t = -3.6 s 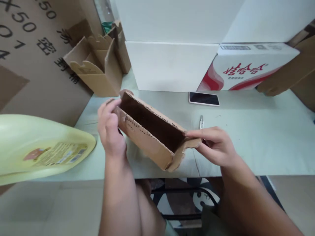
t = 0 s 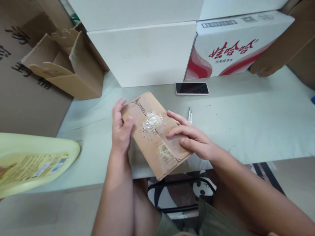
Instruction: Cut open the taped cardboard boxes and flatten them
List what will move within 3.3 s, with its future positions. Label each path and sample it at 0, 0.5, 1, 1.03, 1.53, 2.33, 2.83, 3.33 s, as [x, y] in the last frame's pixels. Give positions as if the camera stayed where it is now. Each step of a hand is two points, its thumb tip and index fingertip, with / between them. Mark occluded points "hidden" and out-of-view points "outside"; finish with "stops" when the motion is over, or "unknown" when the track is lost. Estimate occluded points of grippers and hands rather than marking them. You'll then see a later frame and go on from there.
white utility knife: [190, 115] [190, 115] [190, 118] [190, 118] [192, 96] [178, 148] [176, 149] [210, 118]
right hand: [176, 142]/[166, 140] [178, 141]/[169, 138] [188, 126]/[191, 116] [188, 127]/[190, 116] [193, 111]/[197, 107] [175, 151]/[158, 144] [171, 150]/[159, 146] [201, 124]/[196, 113]

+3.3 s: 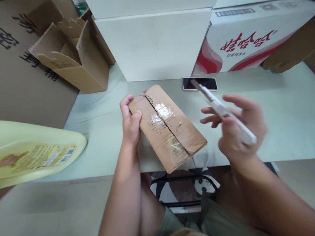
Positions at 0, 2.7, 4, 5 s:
small brown taped cardboard box: [166, 128] [164, 102] [167, 101] [156, 112]
white utility knife: [224, 111] hidden [197, 129] [197, 129]
left hand: [141, 112]/[132, 97] [126, 106]/[129, 104] [136, 112]/[137, 117] [114, 101]/[120, 100]
right hand: [215, 118]/[209, 106] [179, 125]/[183, 115] [207, 100]/[205, 112] [205, 104]/[204, 107]

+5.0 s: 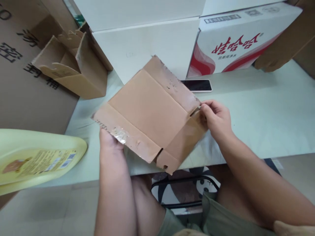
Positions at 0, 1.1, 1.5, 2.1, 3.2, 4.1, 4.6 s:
small brown taped cardboard box: [153, 115] [173, 145] [168, 144] [141, 92] hidden hidden hidden
small brown taped cardboard box: [64, 56] [64, 56] [64, 56] [64, 56] [64, 56] [64, 56] [38, 97]
left hand: [112, 107]/[118, 105] [147, 123]/[146, 117] [122, 109]/[136, 115] [111, 109]/[109, 106] [122, 103]/[126, 108] [107, 118]/[100, 117] unknown
right hand: [199, 105]/[199, 108] [197, 103]/[200, 112] [188, 113]/[189, 114] [202, 115]/[190, 117] outside [166, 84]/[159, 81] [53, 123]/[60, 125]

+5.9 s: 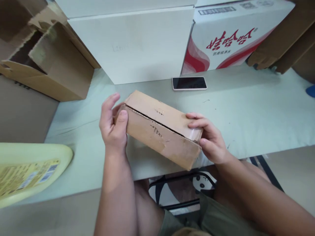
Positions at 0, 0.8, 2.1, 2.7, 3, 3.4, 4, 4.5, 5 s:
small brown taped cardboard box: [160, 130] [144, 99] [145, 137] [155, 141] [163, 146] [160, 148] stops
white utility knife: [178, 120] [178, 120] [178, 120] [191, 109] [204, 125] [174, 147] [172, 146] [172, 147] [174, 152]
left hand: [126, 111]/[122, 99] [104, 113]/[107, 113] [120, 118]/[105, 107] [127, 113]/[121, 109] [137, 112]/[132, 110] [137, 117]/[132, 111] stops
right hand: [195, 139]/[187, 129] [194, 132]/[173, 119] [186, 142]/[172, 132] [191, 118]/[189, 110] [198, 142]/[193, 141] [177, 152]/[161, 147] [176, 152]/[162, 150] [176, 153]/[164, 149] [177, 157]/[166, 155]

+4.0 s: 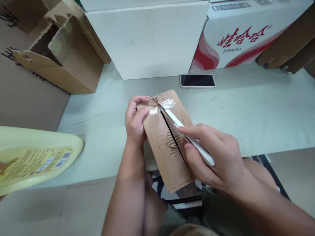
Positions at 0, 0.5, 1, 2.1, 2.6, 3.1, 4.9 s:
small brown taped cardboard box: [168, 140] [169, 140] [168, 140] [160, 141] [151, 127] [164, 102] [159, 118]
white utility knife: [187, 134] [186, 136] [188, 140] [192, 112] [199, 102] stops
left hand: [149, 108]/[144, 103] [150, 107]/[145, 103] [150, 108]/[145, 103] [118, 95]/[130, 106] unknown
right hand: [190, 141]/[178, 137] [189, 142]/[178, 137] [190, 145]/[181, 143] [188, 123]/[186, 121] [210, 136]/[186, 116] [188, 122]/[194, 116] [207, 107]/[208, 109]

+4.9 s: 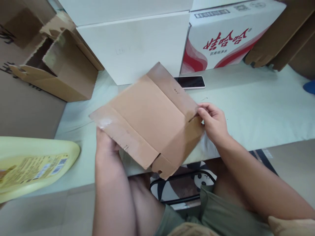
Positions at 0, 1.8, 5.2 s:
small brown taped cardboard box: [150, 121] [306, 28] [300, 4]
left hand: [115, 111]/[113, 116] [102, 109]/[113, 107] [87, 113]/[102, 111]
right hand: [195, 108]/[197, 110] [277, 53]/[308, 27] [269, 37]/[285, 18]

